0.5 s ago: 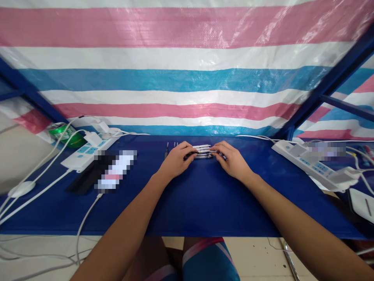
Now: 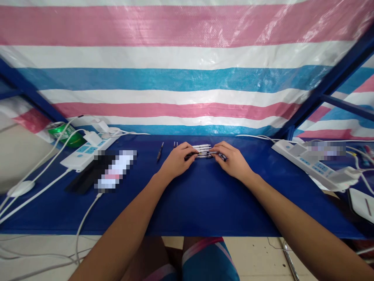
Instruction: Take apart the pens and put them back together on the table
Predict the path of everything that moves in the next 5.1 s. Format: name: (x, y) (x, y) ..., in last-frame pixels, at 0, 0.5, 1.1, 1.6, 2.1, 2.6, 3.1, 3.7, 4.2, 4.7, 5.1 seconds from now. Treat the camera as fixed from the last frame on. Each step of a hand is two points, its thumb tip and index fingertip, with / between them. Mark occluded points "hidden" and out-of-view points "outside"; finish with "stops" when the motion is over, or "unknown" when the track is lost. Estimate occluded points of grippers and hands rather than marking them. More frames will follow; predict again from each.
black pen: (196, 153) (205, 156) (206, 155) (205, 157) (205, 155) (206, 156) (206, 156) (205, 155) (203, 160) stops
black pen: (174, 144) (174, 144) (174, 144) (174, 144) (174, 144) (174, 144) (174, 144) (174, 144) (174, 144) (174, 144) (166, 151)
left hand: (196, 155)/(200, 154) (202, 160)/(205, 156) (199, 158)/(202, 149) (203, 162)/(206, 153) (203, 158)/(202, 150) (202, 157)/(204, 146) (203, 159)/(205, 147) (196, 159)/(201, 148) (196, 163)/(199, 150) (174, 151)/(172, 148) (174, 155)/(171, 152)
right hand: (215, 155)/(208, 153) (211, 160)/(205, 156) (213, 157)/(209, 150) (210, 161)/(203, 154) (212, 157)/(209, 156) (212, 157)/(209, 157) (211, 158)/(209, 157) (211, 158)/(209, 157) (211, 162)/(209, 158) (222, 152)/(220, 150) (224, 151)/(222, 149)

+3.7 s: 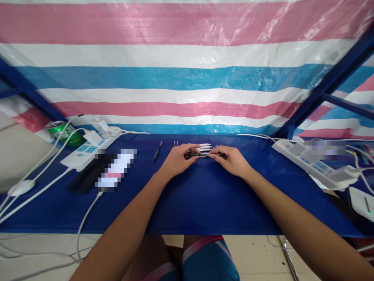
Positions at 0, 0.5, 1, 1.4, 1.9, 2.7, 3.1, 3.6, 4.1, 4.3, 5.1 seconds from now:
black pen: (175, 144) (175, 144) (175, 144) (172, 150) (185, 146) (196, 151) (198, 150) (201, 154) (203, 153) (204, 151) (206, 154)
left hand: (197, 158)/(201, 147) (196, 162)/(199, 149) (174, 150)/(172, 147) (174, 154)/(171, 151) (187, 151)/(190, 146) (194, 156)/(197, 152) (194, 155)/(196, 151) (197, 157)/(198, 153) (199, 158)/(198, 150) (200, 158)/(199, 147) (200, 157)/(200, 155)
right hand: (212, 157)/(209, 156) (212, 161)/(209, 157) (223, 151)/(220, 149) (224, 150)/(222, 148) (220, 149)/(214, 146) (216, 149)/(213, 147) (220, 144)/(218, 143) (215, 151)/(213, 149) (214, 151)/(213, 150) stops

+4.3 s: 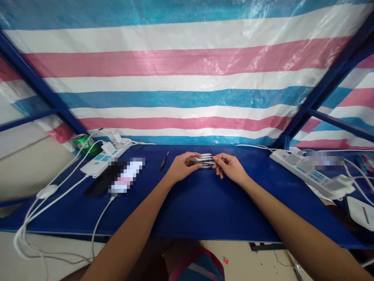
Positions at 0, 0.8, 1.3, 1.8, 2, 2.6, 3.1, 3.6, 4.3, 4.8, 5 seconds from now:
black pen: (205, 160) (206, 162) (207, 169) (203, 170) stops
black pen: hidden hidden hidden (184, 157) (183, 158) (193, 156) (199, 159) (202, 161) (204, 160) stops
left hand: (202, 166)/(201, 157) (202, 166)/(202, 163) (192, 156)/(193, 156) (184, 161)/(183, 160) (183, 164)/(181, 160) (192, 160)/(196, 157) (194, 162)/(202, 161) (198, 160)/(203, 156) (200, 160)/(203, 158) (202, 167)/(203, 160) (201, 165)/(204, 163)
right hand: (214, 159)/(213, 162) (214, 159)/(213, 162) (209, 172)/(208, 170) (222, 159)/(221, 158) (221, 160)/(222, 159) (227, 158)/(224, 157) (216, 163)/(211, 160) (213, 165)/(208, 163) (213, 161)/(211, 161) stops

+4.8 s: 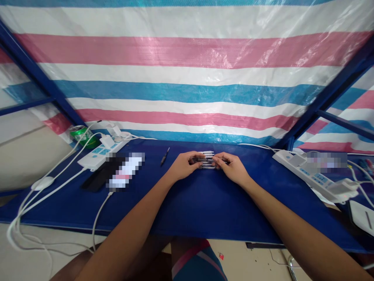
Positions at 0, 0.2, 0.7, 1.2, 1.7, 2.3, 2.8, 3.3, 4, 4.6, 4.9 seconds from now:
black pen: (206, 159) (207, 160) (209, 169) stops
black pen: (165, 156) (165, 156) (165, 156) (167, 152) (189, 149) (198, 154) (200, 157) (206, 159) (204, 159) (205, 162) (207, 170)
left hand: (203, 164)/(205, 157) (203, 163)/(205, 160) (196, 151)/(197, 150) (168, 155)/(165, 151) (188, 150)/(192, 149) (195, 156)/(200, 156) (199, 159)/(204, 159) (205, 164)/(206, 157) (204, 165)/(202, 146) (204, 164)/(204, 154) (204, 167)/(201, 151)
right hand: (215, 159)/(212, 160) (214, 160)/(212, 161) (209, 171)/(208, 168) (220, 157)/(217, 157) (222, 158)/(223, 155) (222, 156)/(217, 154) (217, 162)/(211, 158) (214, 162)/(211, 162) (215, 158)/(214, 159) (210, 169)/(209, 166) (209, 174)/(208, 170)

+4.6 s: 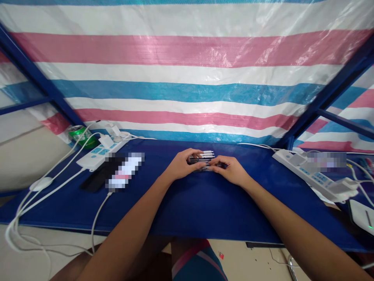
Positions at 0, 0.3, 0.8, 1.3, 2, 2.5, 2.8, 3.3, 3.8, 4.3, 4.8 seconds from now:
black pen: (205, 162) (207, 170) (209, 172) (209, 172) (212, 172) (212, 172) (213, 173) (206, 173) hidden hidden hidden
white pen: (206, 151) (206, 151) (206, 151) (207, 152) (214, 149) (215, 151) (218, 154) (206, 151) (201, 152) stops
left hand: (204, 164)/(204, 154) (204, 167)/(200, 150) (208, 175)/(205, 155) (210, 176)/(207, 156) (211, 173)/(207, 155) (210, 173)/(208, 156) (210, 173)/(208, 156) (209, 174)/(207, 157) stops
right hand: (210, 169)/(209, 166) (209, 173)/(208, 170) (220, 151)/(214, 147) (218, 150)/(211, 144) (218, 148)/(210, 143) (221, 147)/(212, 144) unknown

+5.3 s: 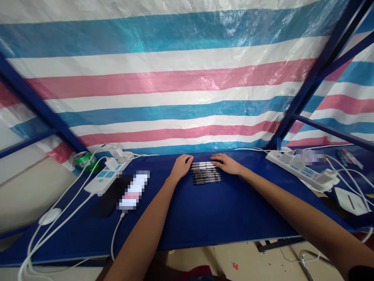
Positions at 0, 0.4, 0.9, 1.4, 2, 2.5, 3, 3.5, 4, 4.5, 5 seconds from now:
left hand: (192, 157)/(194, 158) (195, 164)/(198, 164) (196, 163)/(199, 160) (196, 164)/(199, 162) (198, 165)/(200, 160) (198, 166)/(202, 162) (199, 167)/(200, 165) (200, 166)/(202, 164) (200, 167)/(202, 165) (201, 168)/(203, 166) (194, 167)/(197, 163)

